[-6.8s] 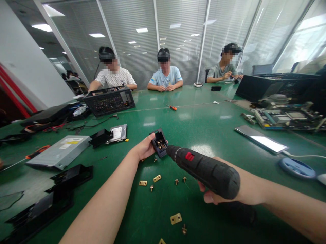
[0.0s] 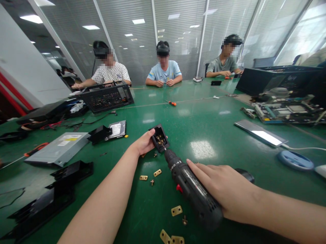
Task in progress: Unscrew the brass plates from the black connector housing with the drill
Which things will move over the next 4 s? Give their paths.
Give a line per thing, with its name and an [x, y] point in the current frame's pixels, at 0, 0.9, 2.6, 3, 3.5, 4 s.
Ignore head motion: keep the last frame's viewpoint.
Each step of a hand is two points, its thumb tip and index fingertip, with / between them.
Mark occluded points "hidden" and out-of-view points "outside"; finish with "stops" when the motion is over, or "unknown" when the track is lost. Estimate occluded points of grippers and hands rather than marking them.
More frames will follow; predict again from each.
black and red cordless drill: [194, 190] [208, 151] [200, 180] [199, 189] [206, 166] [201, 181]
right hand: [206, 198]/[184, 165] [197, 169]/[185, 144] [200, 196]/[185, 172] [201, 202]/[185, 175] [196, 185]/[192, 175] [203, 195]/[187, 173]

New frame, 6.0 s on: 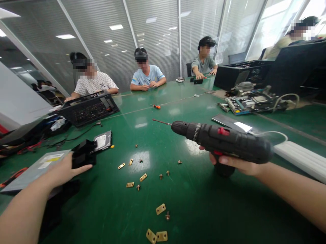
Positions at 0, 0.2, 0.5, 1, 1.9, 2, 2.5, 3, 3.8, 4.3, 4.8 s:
black and red cordless drill: [222, 142] [220, 141] [221, 139] [223, 138] [225, 138] [225, 138] [227, 139] [227, 139] [224, 132] [225, 137] [227, 140]
black connector housing: [55, 192] [87, 177] [107, 167] [128, 157] [125, 160] [130, 160] [153, 171] [180, 231] [150, 215] [135, 207] [142, 145]

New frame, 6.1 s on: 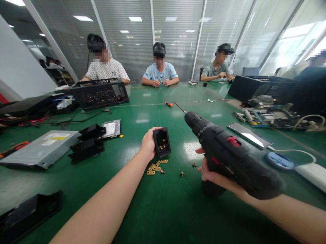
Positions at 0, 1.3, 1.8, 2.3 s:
black and red cordless drill: [228, 153] [224, 159] [235, 167] [237, 168]
right hand: [203, 175]/[199, 154] [204, 187]/[201, 181] [205, 192]/[208, 192] [204, 194]/[206, 192]

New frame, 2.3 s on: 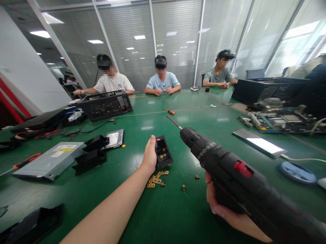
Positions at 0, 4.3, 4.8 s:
black and red cordless drill: [244, 183] [219, 182] [212, 178]
right hand: [208, 212]/[210, 210] [215, 210]/[202, 190] [202, 200]/[189, 166]

